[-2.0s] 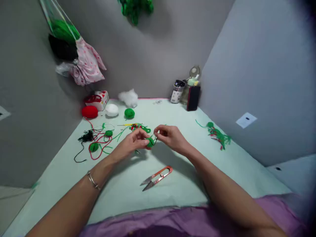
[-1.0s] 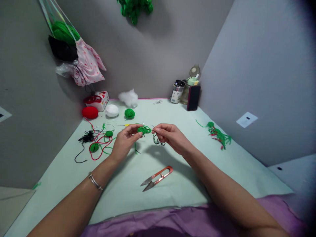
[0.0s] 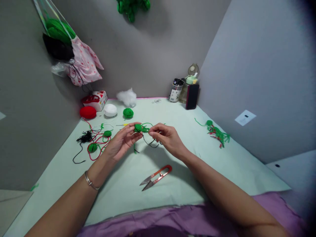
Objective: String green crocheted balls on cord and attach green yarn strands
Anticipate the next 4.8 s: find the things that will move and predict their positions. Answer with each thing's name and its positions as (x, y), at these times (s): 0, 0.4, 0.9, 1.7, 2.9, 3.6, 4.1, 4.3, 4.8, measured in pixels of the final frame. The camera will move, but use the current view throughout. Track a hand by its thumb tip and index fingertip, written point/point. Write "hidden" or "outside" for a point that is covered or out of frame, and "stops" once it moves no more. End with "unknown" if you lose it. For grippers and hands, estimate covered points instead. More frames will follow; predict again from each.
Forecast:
green crocheted ball: (138, 128) (143, 131) (142, 131) (142, 133) (141, 130) (147, 138) (140, 130) stops
black yarn strand: (153, 144) (149, 146) (151, 143) (150, 145) (149, 145) (151, 149) (149, 144) (147, 145) (145, 146)
metal sewing needle: (147, 132) (148, 130) (149, 127) (148, 133) (146, 133) (146, 134) (146, 135) (144, 137) (143, 138)
left hand: (135, 127)/(139, 124) (144, 134)/(141, 125) (145, 135)/(140, 127) (146, 136)/(142, 130) (144, 133)/(141, 127) (146, 134)/(146, 134) (139, 128)/(135, 128) stops
right hand: (149, 133)/(150, 135) (145, 136)/(150, 135) (151, 131)/(153, 132) (150, 134)/(150, 137) (148, 134)/(149, 135) (147, 135)/(147, 135) (147, 135)/(144, 137) (144, 139)/(144, 142) (143, 140)/(145, 144)

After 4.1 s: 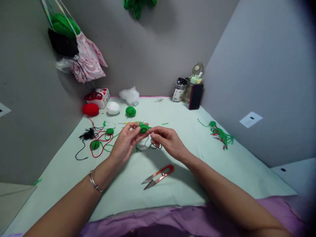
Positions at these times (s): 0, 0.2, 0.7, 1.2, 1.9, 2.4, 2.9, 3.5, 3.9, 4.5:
green crocheted ball: (143, 128) (143, 128) (144, 129) (144, 129) (147, 132) (149, 134) (143, 137) (140, 136) (140, 137) (143, 138)
black yarn strand: (152, 144) (150, 144) (148, 145) (150, 145) (150, 146) (150, 145) (178, 122) (173, 138) (159, 138) (147, 146)
metal sewing needle: (149, 134) (147, 136) (146, 137) (147, 136) (149, 135) (184, 118) (214, 104) (176, 113) (152, 132) hidden
left hand: (142, 127)/(138, 127) (143, 127)/(139, 126) (143, 127)/(138, 127) (143, 128)/(139, 128) (147, 131)/(141, 132) (150, 135)/(145, 135) (144, 136)/(142, 133) (140, 132)/(138, 132) (141, 132)/(138, 133) (144, 132)/(142, 135)
right hand: (150, 134)/(148, 135) (147, 138)/(147, 141) (146, 139)/(147, 143) (147, 138)/(148, 141) (148, 137)/(154, 137) (151, 135)/(150, 137) (218, 102)/(221, 105) (178, 112)/(177, 113) (155, 132)/(156, 134) (148, 142)/(146, 131)

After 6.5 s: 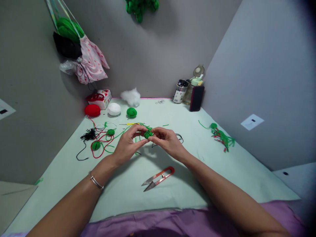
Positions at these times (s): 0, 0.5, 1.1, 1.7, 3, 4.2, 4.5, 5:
green crocheted ball: (149, 134) (141, 129) (142, 129) (141, 125) (143, 130) (147, 134) (148, 137) (148, 143)
black yarn strand: (178, 138) (149, 143) (150, 145) (151, 139) (151, 142) (152, 145) (158, 143) (164, 142)
metal sewing needle: hidden hidden hidden hidden (150, 134) (152, 135) (155, 133) (168, 125)
left hand: (149, 140)/(147, 132) (142, 134)/(137, 126) (145, 134)/(144, 125) (142, 128)/(141, 122) (146, 133)/(143, 128) (150, 138)/(146, 133) (151, 142)/(151, 136) (151, 149)/(148, 143)
right hand: (149, 139)/(150, 137) (149, 147)/(151, 151) (149, 145)/(150, 149) (153, 135)/(151, 133) (152, 136)/(151, 139) (151, 134)/(153, 136) (158, 128)/(159, 131) (166, 119)/(170, 122)

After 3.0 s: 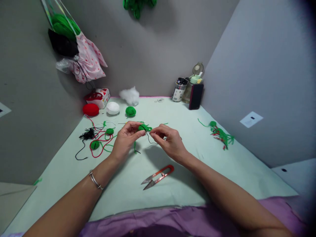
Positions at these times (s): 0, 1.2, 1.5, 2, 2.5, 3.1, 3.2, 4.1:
green crocheted ball: (142, 128) (146, 133) (148, 136) (147, 141) (143, 136) (138, 128) (140, 127) (144, 141)
black yarn strand: (150, 140) (152, 144) (157, 142) (163, 140) (154, 137) (145, 152) (143, 153) (173, 122)
metal sewing needle: (149, 132) (151, 134) (154, 131) (167, 123) hidden hidden hidden hidden
left hand: (145, 131)/(142, 126) (149, 137)/(145, 131) (150, 140)/(150, 135) (150, 148)/(147, 142) (146, 139)/(142, 135) (140, 130)/(139, 126) (139, 129)/(140, 124) (146, 145)/(150, 142)
right hand: (151, 134)/(150, 137) (150, 133)/(152, 134) (157, 127)/(158, 129) (165, 117)/(169, 120) (178, 111)/(181, 116) (152, 171)/(151, 173) (154, 161)/(152, 166) (207, 98)/(201, 105)

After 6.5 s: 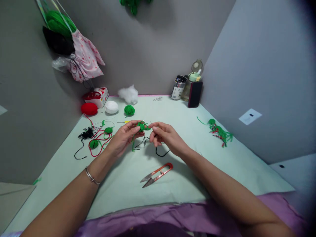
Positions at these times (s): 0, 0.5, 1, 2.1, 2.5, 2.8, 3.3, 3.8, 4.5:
green crocheted ball: (141, 127) (140, 125) (140, 126) (139, 126) (142, 134) (139, 127) (141, 127) (141, 128) (142, 129)
metal sewing needle: hidden hidden hidden (154, 130) (160, 123) (178, 115) (148, 130) stops
right hand: (151, 127)/(148, 130) (147, 130)/(145, 136) (146, 132)/(143, 137) (159, 133)/(160, 136) (164, 121)/(166, 125) (175, 111)/(178, 114) (152, 131)/(148, 131) (152, 134)/(148, 135) (150, 132)/(148, 134)

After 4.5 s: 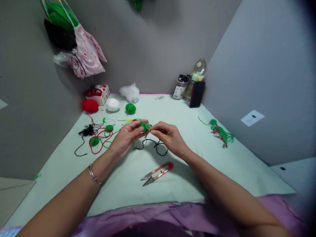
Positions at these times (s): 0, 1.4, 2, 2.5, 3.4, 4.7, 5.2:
green crocheted ball: (144, 127) (132, 123) (146, 132) (143, 130) (144, 130) (146, 130) (147, 131)
black yarn strand: (157, 146) (182, 123) (154, 136) (166, 128) (152, 141) (156, 142) (155, 142)
metal sewing needle: (149, 130) hidden (151, 129) (168, 114) (151, 129) stops
left hand: (145, 128)/(148, 122) (136, 124)/(136, 119) (149, 134)/(152, 129) (145, 131)/(149, 126) (146, 134)/(147, 125) (148, 135)/(149, 126) (151, 136)/(151, 127)
right hand: (152, 131)/(150, 133) (243, 91)/(253, 76) (153, 128)/(152, 133) (173, 112)/(171, 114) (155, 129)/(154, 134) (152, 131)/(152, 133) (150, 131)/(154, 134)

